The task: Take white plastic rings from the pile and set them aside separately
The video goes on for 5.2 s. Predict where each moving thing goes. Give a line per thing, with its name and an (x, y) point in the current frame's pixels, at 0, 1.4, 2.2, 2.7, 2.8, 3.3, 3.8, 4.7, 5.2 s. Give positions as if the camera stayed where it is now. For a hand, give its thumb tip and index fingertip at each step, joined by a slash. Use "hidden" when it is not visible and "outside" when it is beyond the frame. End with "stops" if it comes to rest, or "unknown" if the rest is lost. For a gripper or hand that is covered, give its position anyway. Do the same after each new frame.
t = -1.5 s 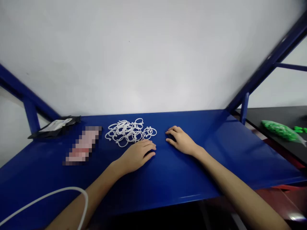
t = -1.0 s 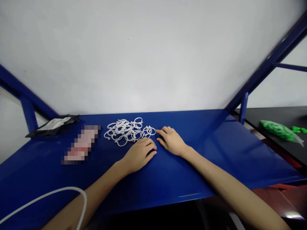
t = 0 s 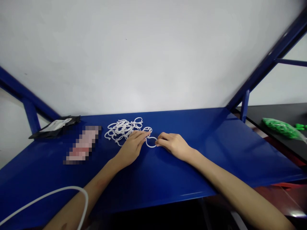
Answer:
white plastic ring: (152, 142) (161, 145) (158, 144) (164, 140) (171, 134) (181, 131) (194, 127) stops
white plastic ring: (147, 133) (147, 133) (147, 133) (147, 133) (147, 133) (148, 134) (155, 142) (164, 133) (191, 121)
left hand: (145, 139)/(152, 133) (153, 146)/(154, 145) (152, 145)/(152, 147) (149, 141)/(151, 140) (147, 139)/(149, 136) (147, 140)/(148, 141) (152, 146)/(154, 148) (142, 138)/(147, 137) (145, 143)/(150, 146)
right hand: (159, 143)/(156, 145) (157, 151)/(157, 144) (156, 151)/(155, 141) (162, 144)/(159, 135) (170, 137)/(167, 130) (183, 126)/(184, 119) (161, 139)/(158, 133) (169, 131)/(167, 131) (195, 121)/(195, 119)

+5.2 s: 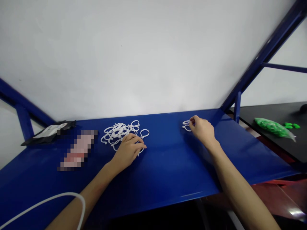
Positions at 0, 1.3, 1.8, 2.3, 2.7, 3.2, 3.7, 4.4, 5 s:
white plastic ring: (140, 150) (158, 143) (159, 142) (187, 122) (190, 124) stops
white plastic ring: (144, 133) (144, 133) (152, 142) (150, 145) (149, 146) (150, 143) (153, 145) (153, 145) (194, 122)
left hand: (142, 146)/(147, 148) (143, 142)/(146, 136) (148, 148)/(153, 140) (146, 147)/(148, 148) (149, 150)/(150, 144) (149, 148)/(150, 142) (150, 152)/(153, 143) (147, 146)/(149, 141) (145, 145)/(143, 147)
right hand: (191, 122)/(191, 120) (162, 138)/(160, 139) (163, 137)/(162, 139) (192, 122)/(192, 120) (190, 123)/(191, 122) (157, 144)/(154, 141) (159, 142)/(157, 144) (158, 147)/(156, 147) (190, 120)/(192, 123)

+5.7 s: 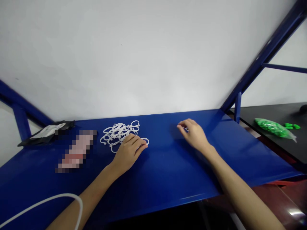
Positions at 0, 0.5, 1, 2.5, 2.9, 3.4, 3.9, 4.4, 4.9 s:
white plastic ring: (145, 142) (153, 150) (156, 153) (156, 147) (189, 119) stops
white plastic ring: hidden hidden hidden hidden (139, 144) (145, 148) (145, 152) (150, 152) (149, 153)
left hand: (146, 145)/(145, 146) (145, 149)/(148, 157) (149, 152)/(152, 156) (152, 155)/(151, 141) (141, 146)/(139, 146) (147, 149)/(144, 152) (149, 154)/(151, 143) (153, 158)/(153, 147) (157, 162)/(154, 149)
right hand: (178, 126)/(178, 127) (158, 148)/(155, 145) (160, 157)/(151, 144) (162, 146)/(159, 147) (194, 117)/(193, 118) (168, 136)/(167, 135) (158, 154)/(156, 150) (156, 152)/(153, 152) (155, 154)/(154, 150)

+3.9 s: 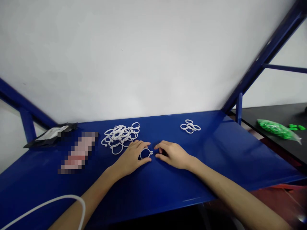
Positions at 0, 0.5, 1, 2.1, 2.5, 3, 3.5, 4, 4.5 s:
white plastic ring: (145, 153) (149, 154) (149, 155) (189, 141) (202, 136) stops
white plastic ring: hidden hidden (134, 135) (137, 134) (155, 149) (155, 152) (164, 142) (179, 127) (179, 127)
white plastic ring: (135, 125) (135, 125) (135, 125) (135, 125) (135, 125) (135, 125) (135, 125) (143, 128) (159, 140)
left hand: (149, 156)/(151, 145) (153, 160)/(153, 149) (157, 163)/(154, 150) (136, 137)/(137, 135) (147, 150)/(153, 152) (156, 158)/(156, 150) (147, 145)/(148, 142) (143, 130)/(145, 131) (162, 146)/(161, 146)
right hand: (158, 155)/(156, 151) (156, 154)/(153, 153) (154, 155)/(154, 152) (187, 123)/(189, 120) (158, 146)/(155, 137) (156, 151)/(160, 150) (163, 139)/(166, 141) (189, 122)/(191, 122) (163, 141)/(161, 140)

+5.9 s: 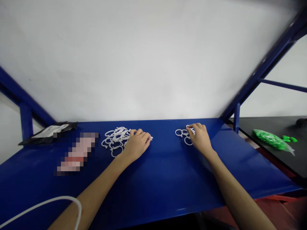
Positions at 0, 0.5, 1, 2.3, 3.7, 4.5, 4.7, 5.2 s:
white plastic ring: (150, 137) (164, 145) (163, 146) (195, 139) stops
white plastic ring: hidden hidden hidden (160, 145) (189, 130) (175, 138) (178, 138) (181, 135)
left hand: (149, 138)/(148, 140) (163, 144)/(159, 147) (164, 152)/(164, 152) (159, 148)/(161, 148) (154, 147)/(156, 148) (154, 147)/(156, 148) (152, 144)/(158, 145) (150, 142)/(157, 139)
right hand: (187, 128)/(187, 129) (164, 146)/(159, 144) (165, 145)/(162, 147) (165, 143)/(163, 142) (186, 129)/(188, 131) (175, 133)/(175, 135) (178, 132)/(178, 134) (176, 134)/(175, 133)

